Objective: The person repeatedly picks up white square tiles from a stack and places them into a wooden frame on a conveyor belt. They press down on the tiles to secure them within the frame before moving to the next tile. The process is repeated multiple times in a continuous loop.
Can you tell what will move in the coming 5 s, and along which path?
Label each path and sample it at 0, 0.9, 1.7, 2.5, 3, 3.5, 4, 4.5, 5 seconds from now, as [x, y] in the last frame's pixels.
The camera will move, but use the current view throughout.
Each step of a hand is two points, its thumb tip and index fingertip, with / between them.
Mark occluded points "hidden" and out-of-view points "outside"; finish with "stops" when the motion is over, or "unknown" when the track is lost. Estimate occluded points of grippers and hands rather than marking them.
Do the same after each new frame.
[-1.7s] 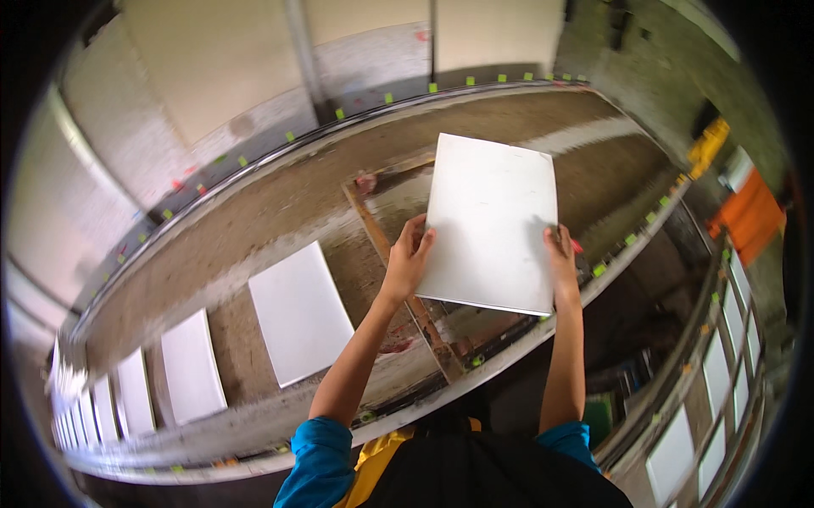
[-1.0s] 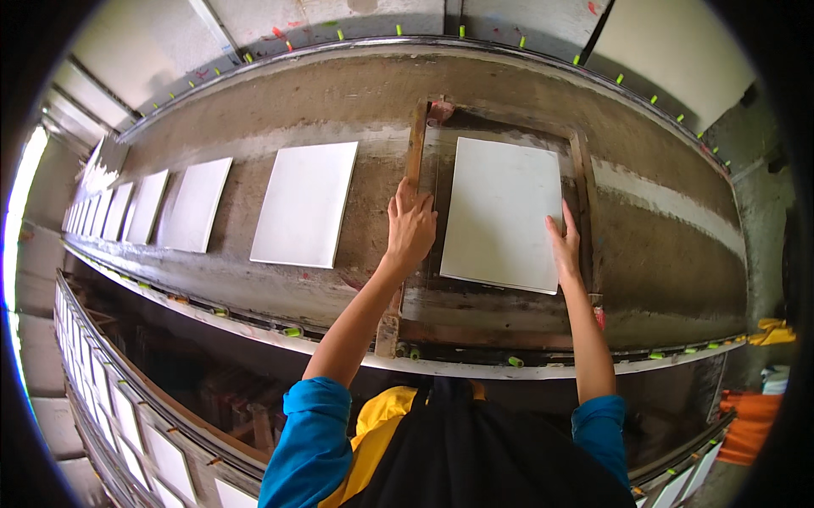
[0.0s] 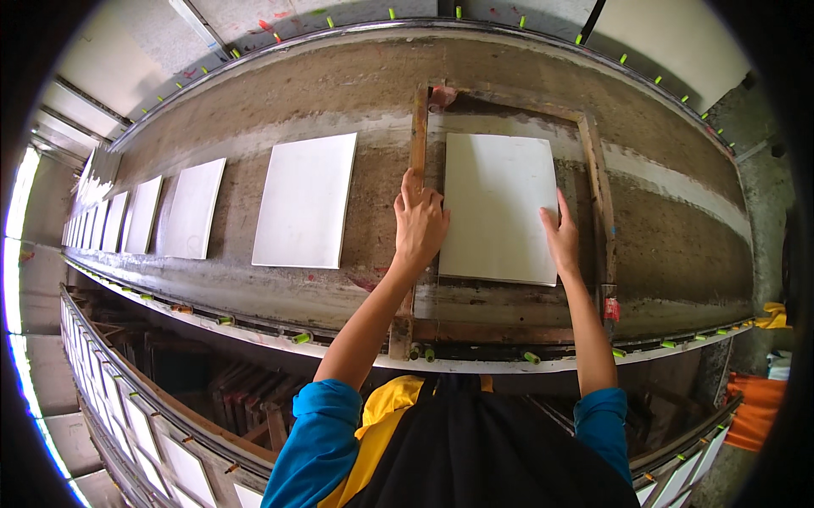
left hand: [446, 210]/[439, 198] [445, 212]/[437, 201] [471, 223]/[453, 189] [493, 181]/[482, 150] [493, 171]/[466, 137] [484, 193]/[458, 159] [498, 247]/[492, 211] [493, 168]/[483, 139] [490, 155]/[455, 125]
right hand: [543, 211]/[557, 193] [536, 209]/[553, 190] [534, 210]/[552, 193] [502, 174]/[499, 149] [530, 166]/[537, 142] [535, 176]/[544, 157] [511, 239]/[515, 208] [502, 160]/[502, 133] [523, 140]/[544, 125]

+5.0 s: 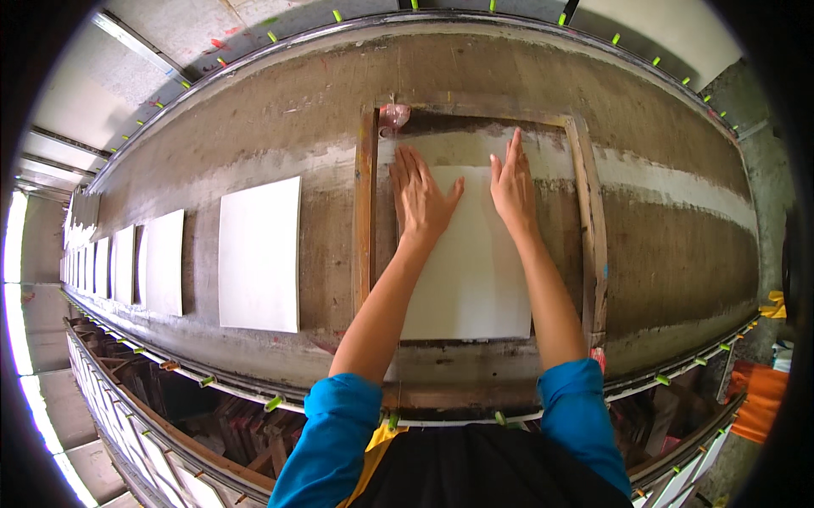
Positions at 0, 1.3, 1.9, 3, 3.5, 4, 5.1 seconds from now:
rectangular wooden frame: [478, 249] [478, 249] [484, 253] [622, 237] [621, 248] [637, 250] [657, 289]
left hand: [457, 180]/[411, 148] [472, 334]/[474, 265] [384, 258]/[353, 228] [559, 229]/[534, 195] [547, 242]/[526, 213] [568, 244]/[554, 212] [373, 481]/[365, 480]
right hand: [496, 156]/[522, 134] [480, 334]/[499, 271] [578, 265]/[613, 234] [678, 247]/[694, 216] [675, 251]/[695, 232] [683, 260]/[697, 242] [406, 434]/[400, 436]

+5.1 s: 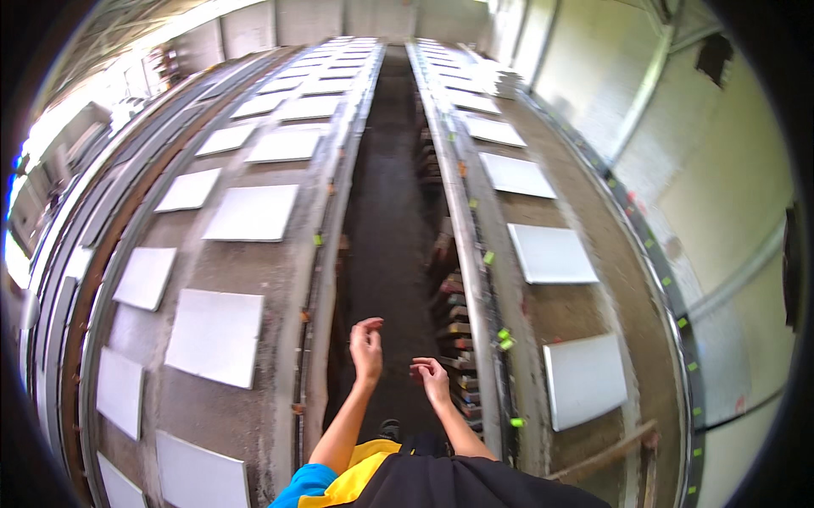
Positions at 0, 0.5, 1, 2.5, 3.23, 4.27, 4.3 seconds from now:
left hand: [373, 330]/[379, 323] [372, 350]/[372, 349] [358, 269]/[356, 270] [372, 130]/[372, 132] [427, 65]/[430, 63] [470, 66]/[470, 68] [470, 65]/[470, 68]
right hand: [421, 365]/[414, 360] [432, 379]/[433, 380] [397, 270]/[396, 272] [388, 128]/[388, 131] [453, 71]/[453, 70] [479, 68]/[480, 70] [479, 68]/[479, 71]

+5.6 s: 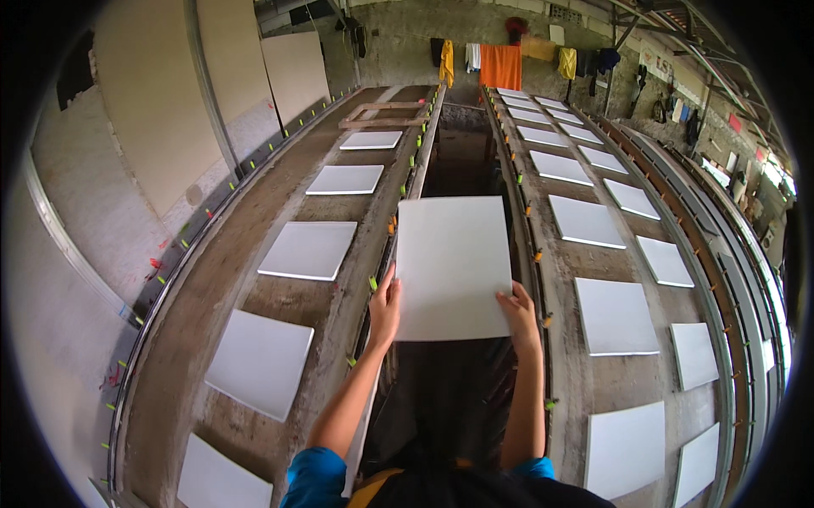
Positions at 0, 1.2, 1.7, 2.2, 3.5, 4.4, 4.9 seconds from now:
white square tile: [453, 268] [465, 139] [454, 114] [427, 105] [387, 122] stops
left hand: [397, 283]/[392, 266] [431, 141]/[439, 153] [439, 120]/[433, 120] [416, 114]/[411, 115] [386, 127]/[378, 126] [385, 131]/[382, 133] [386, 130]/[382, 131]
right hand: [499, 295]/[498, 284] [500, 157]/[493, 156] [481, 125]/[477, 127] [447, 107]/[445, 109] [394, 116]/[391, 121] stops

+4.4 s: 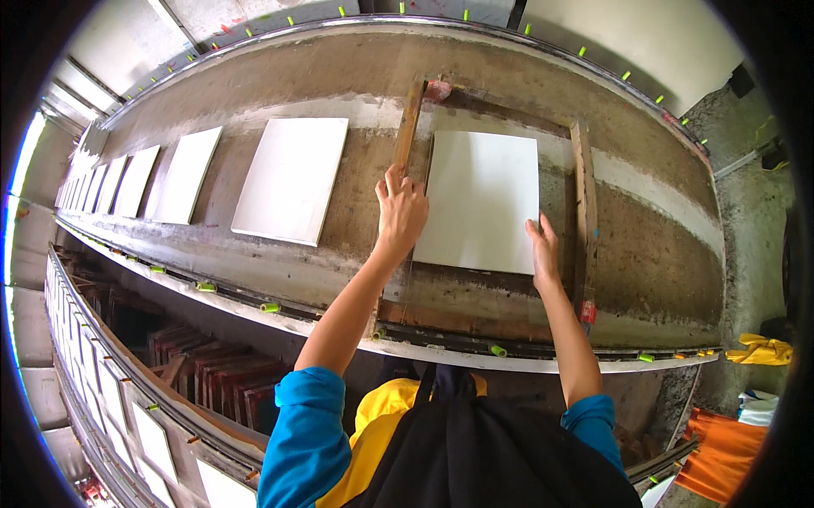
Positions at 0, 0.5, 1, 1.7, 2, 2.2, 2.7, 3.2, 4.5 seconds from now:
left hand: [420, 198]/[416, 190] [422, 199]/[420, 191] [423, 200]/[424, 190] [422, 201]/[416, 196] [451, 220]/[423, 187] [462, 229]/[439, 187] [486, 200]/[470, 161] [485, 148]/[459, 116] [480, 186]/[461, 150]
right hand: [529, 220]/[538, 215] [523, 226]/[536, 215] [519, 231]/[534, 218] [517, 233]/[535, 219] [514, 231]/[535, 212] [503, 234]/[520, 209] [495, 223]/[506, 194] [502, 138]/[516, 122] [489, 188]/[507, 159]

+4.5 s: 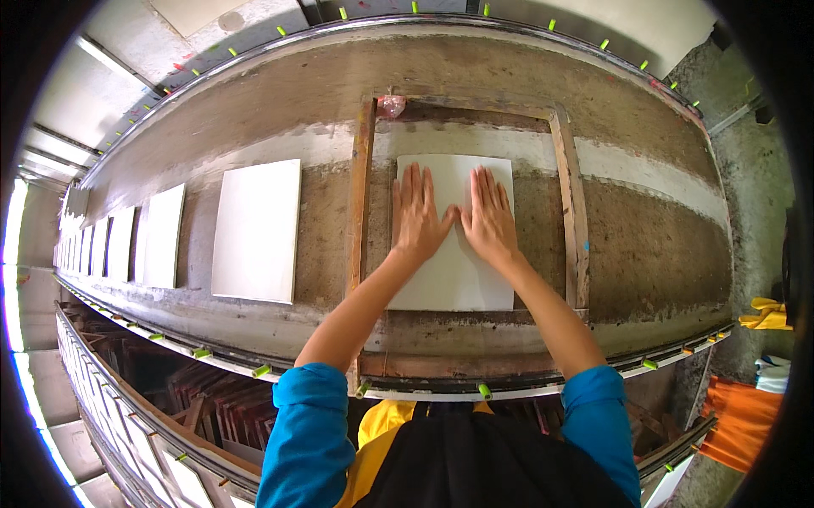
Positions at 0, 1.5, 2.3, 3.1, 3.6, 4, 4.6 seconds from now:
rectangular wooden frame: [467, 234] [467, 234] [467, 234] [469, 237] [500, 208] [611, 220] [609, 224]
left hand: [452, 207]/[425, 170] [453, 264]/[436, 222] [459, 195]/[436, 157] [368, 229]/[344, 194] [379, 182]/[350, 142] [530, 190]/[499, 137] [553, 220]/[529, 183]
right hand: [463, 207]/[478, 172] [477, 255]/[490, 222] [480, 182]/[500, 150] [564, 246]/[595, 227] [609, 209]/[630, 190] [681, 238]/[692, 223] [662, 237]/[674, 221]

